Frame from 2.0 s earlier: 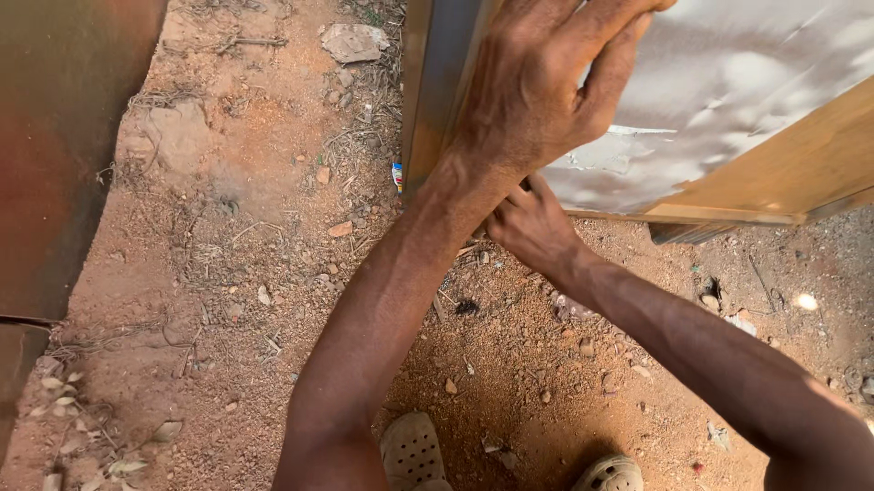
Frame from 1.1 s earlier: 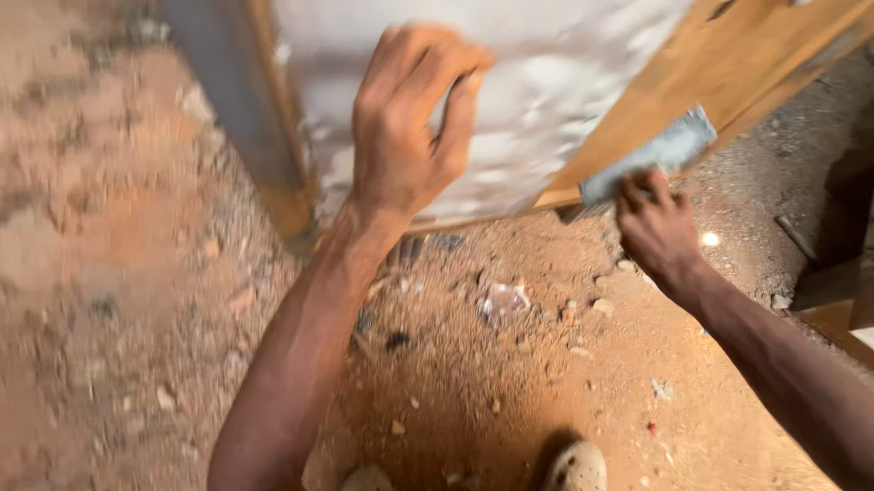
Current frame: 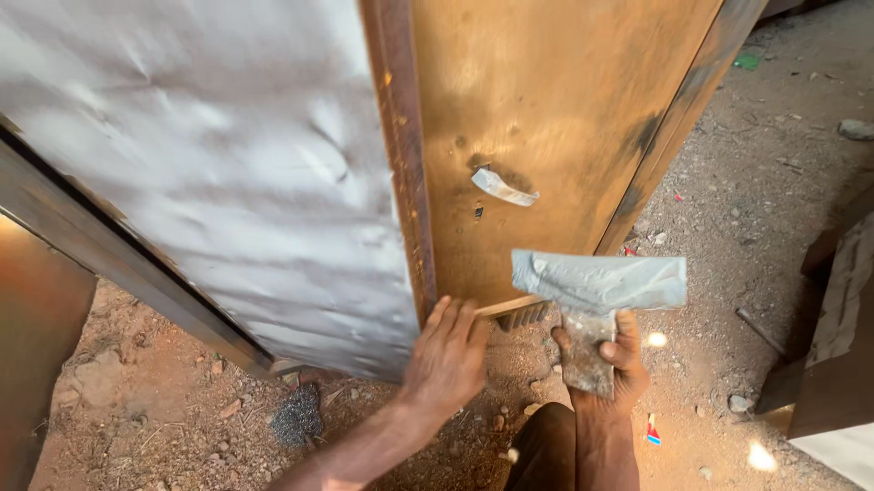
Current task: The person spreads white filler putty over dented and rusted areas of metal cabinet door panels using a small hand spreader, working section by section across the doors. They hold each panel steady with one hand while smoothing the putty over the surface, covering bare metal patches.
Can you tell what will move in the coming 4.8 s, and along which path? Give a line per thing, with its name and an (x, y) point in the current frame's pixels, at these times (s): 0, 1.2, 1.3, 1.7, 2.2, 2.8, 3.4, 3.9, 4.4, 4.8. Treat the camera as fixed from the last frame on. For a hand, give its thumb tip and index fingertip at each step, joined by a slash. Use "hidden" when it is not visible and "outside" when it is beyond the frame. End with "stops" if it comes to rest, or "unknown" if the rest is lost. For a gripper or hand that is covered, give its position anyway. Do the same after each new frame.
wide putty spreader: (595, 297) (753, 327) (770, 337) (721, 326) (746, 280) (758, 312) (773, 184) outside (757, 149) (716, 200)
ochre metal cabinet door: (533, 123) (623, 85) (630, 88) (615, 123) (637, 75) (561, 110) (550, 102) (539, 73) (546, 85) (549, 102)
white puttied cabinet door: (246, 164) (256, 155) (256, 155) (255, 161) (239, 114) stops
left hand: (465, 348)/(476, 315) (591, 285)/(604, 263) (577, 307)/(574, 301) (450, 203)/(429, 180) (629, 135)/(558, 16) (482, 157)/(474, 113) (617, 1)/outside outside (492, 113)/(516, 61) (525, 211)/(535, 196)
right hand: (604, 346)/(604, 299) (726, 377)/(760, 325) (749, 380)/(782, 324) (715, 393)/(727, 327) (762, 348)/(758, 303) (759, 388)/(806, 336) (765, 258)/(825, 186) (873, 128)/outside (731, 218)/(769, 144) (692, 266)/(735, 201)

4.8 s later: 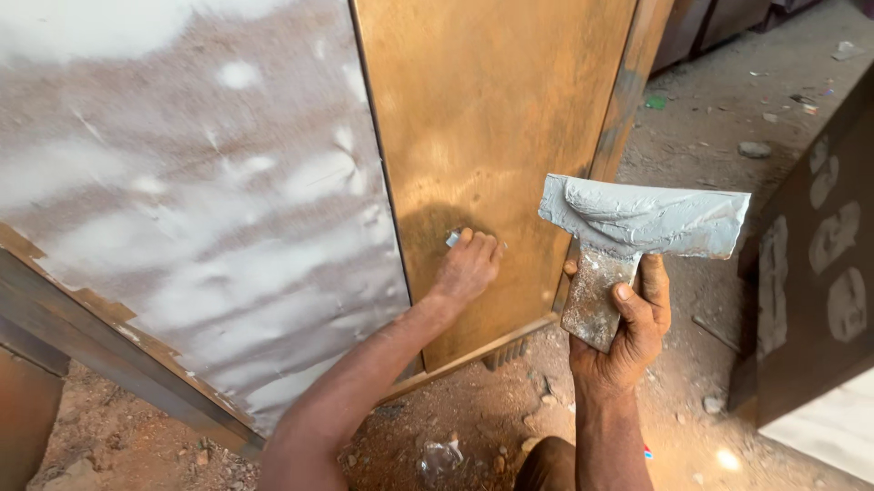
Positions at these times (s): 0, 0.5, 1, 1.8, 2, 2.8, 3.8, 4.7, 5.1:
wide putty spreader: (628, 235) (673, 267) (714, 309) (644, 324) (623, 269) (682, 171) (530, 103) (538, 50) (520, 57)
ochre metal cabinet door: (492, 164) (501, 165) (522, 179) (491, 184) (508, 146) (550, 144) (511, 148) (517, 141) (497, 150)
silver door handle: (462, 241) (469, 244) (462, 339) (452, 470) outside stops
left hand: (486, 257)/(493, 243) (501, 258)/(509, 249) (547, 287)/(538, 262) (506, 306)/(503, 297) (461, 93)/(439, 25) (495, 105)/(486, 95) (423, 92)/(430, 61) (422, 69)/(424, 42) (411, 83)/(410, 60)
right hand: (621, 289)/(642, 233) (662, 319)/(689, 261) (701, 360)/(730, 315) (650, 368)/(659, 320) (646, 313)/(652, 272) (717, 182)/(686, 176) (563, 141)/(559, 100) (553, 108)/(566, 37) (520, 106)/(534, 49)

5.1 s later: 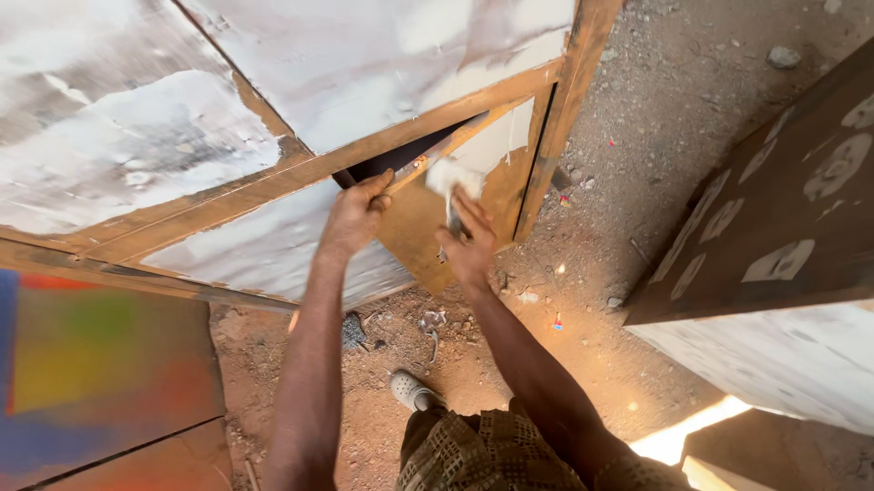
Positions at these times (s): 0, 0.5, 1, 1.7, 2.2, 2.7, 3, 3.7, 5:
wide putty spreader: (453, 183) (458, 173) (351, 238) (477, 219) (526, 131) (387, 227) (384, 273) (487, 187) (539, 133)
left hand: (387, 197)/(388, 170) (357, 189)/(369, 184) (360, 157)/(364, 178) (358, 180)/(355, 174) (352, 185)/(358, 183) (354, 164)/(367, 181) (372, 187)/(368, 202) (387, 186)/(388, 194) (385, 174)/(389, 183)
right hand: (451, 215)/(461, 182) (439, 202)/(459, 173) (323, 266)/(336, 244) (474, 239)/(477, 208) (513, 161)/(524, 127) (381, 263)/(382, 226) (379, 296)/(380, 269) (466, 205)/(481, 183) (524, 164)/(543, 137)

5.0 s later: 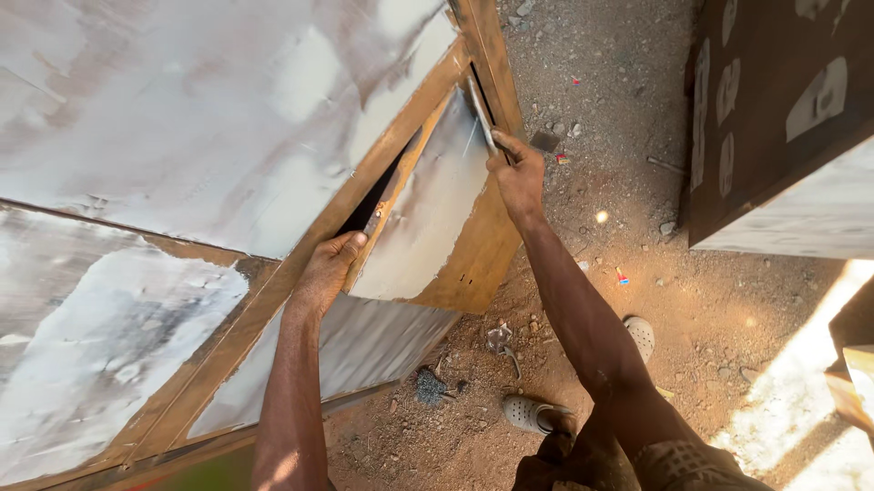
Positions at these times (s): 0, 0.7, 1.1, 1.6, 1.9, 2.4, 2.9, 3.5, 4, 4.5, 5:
wide putty spreader: (482, 116) (380, 314) (477, 242) (469, 144) (409, 267) (398, 337) (469, 241) (468, 212) (484, 205) (471, 174) (406, 253)
ochre metal cabinet door: (444, 225) (440, 221) (446, 224) (439, 228) (449, 217) (446, 224) (432, 224) (426, 218) (424, 199) stops
left hand: (362, 235)/(372, 240) (367, 234)/(376, 240) (362, 240)/(376, 253) (363, 245)/(372, 253) (367, 241)/(377, 247) (361, 238)/(374, 248) (368, 350)/(382, 319) (427, 281)/(404, 275) (421, 270)/(400, 263) (420, 273)/(400, 264) (425, 278)/(400, 265)
right hand: (485, 153)/(488, 118) (393, 363)/(381, 328) (473, 251)/(469, 225) (481, 183)/(471, 153) (421, 310)/(411, 276) (422, 372)/(403, 349) (476, 268)/(477, 250) (480, 241)/(472, 219) (499, 226)/(494, 207) (486, 199)/(482, 178) (397, 284)/(405, 258)

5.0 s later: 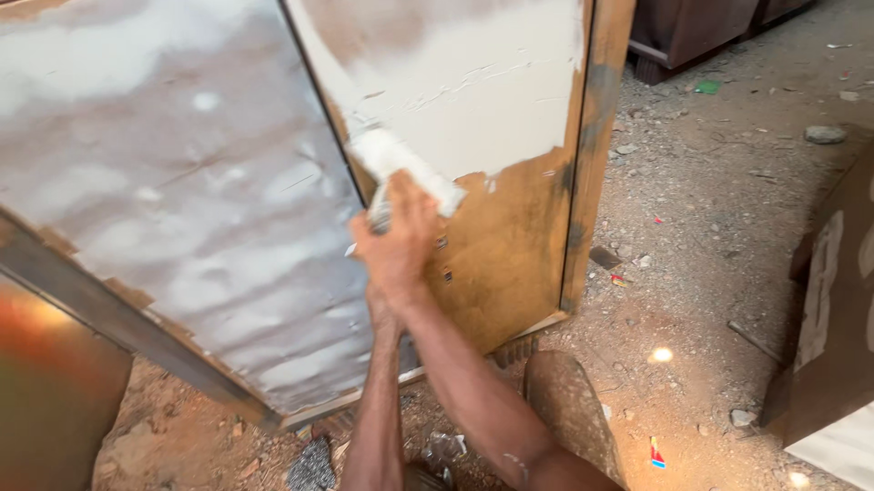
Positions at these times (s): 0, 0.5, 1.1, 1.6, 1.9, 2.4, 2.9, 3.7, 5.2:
wide putty spreader: (402, 175) (430, 242) (539, 298) (544, 311) (536, 322) (535, 327) (535, 309) (587, 53) (432, 218)
left hand: (405, 261)/(385, 236) (419, 271)/(398, 244) (361, 182)/(335, 154) (352, 162)/(326, 136) (341, 172)/(321, 142) (351, 160)/(336, 155) (344, 254)/(359, 259) (408, 269)/(383, 253) (410, 262)/(396, 242)
right hand: (367, 214)/(397, 176) (452, 282)/(446, 246) (572, 309)/(550, 287) (574, 329)/(554, 304) (567, 339)/(548, 315) (567, 343)/(548, 318) (560, 335)/(549, 305) (579, 103)/(575, 90) (433, 272)/(432, 231)

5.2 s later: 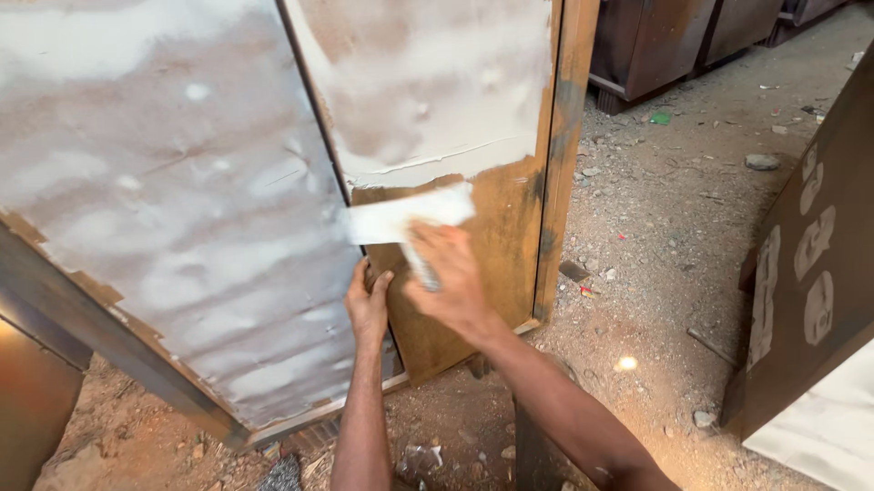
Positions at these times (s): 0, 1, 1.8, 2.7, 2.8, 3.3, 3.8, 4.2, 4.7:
wide putty spreader: (408, 218) (460, 203) (355, 220) (541, 157) (540, 140) (394, 164) (411, 268) (489, 235) (493, 230)
ochre metal cabinet door: (437, 157) (438, 169) (442, 168) (430, 173) (430, 174) (437, 183) (434, 193) (431, 176) (429, 182)
left hand: (386, 267)/(372, 248) (377, 287)/(366, 275) (395, 295)/(375, 281) (383, 306)/(368, 289) (384, 305)/(369, 289) (395, 294)/(375, 278) (396, 303)/(381, 285) (382, 308)/(368, 293) (378, 314)/(368, 298)
right hand: (409, 272)/(409, 230) (475, 248)/(482, 230) (321, 260)/(345, 230) (536, 197)/(542, 182) (536, 174)/(541, 164) (391, 207)/(403, 185) (417, 318)/(418, 279) (470, 268)/(489, 240) (494, 267)/(501, 246)

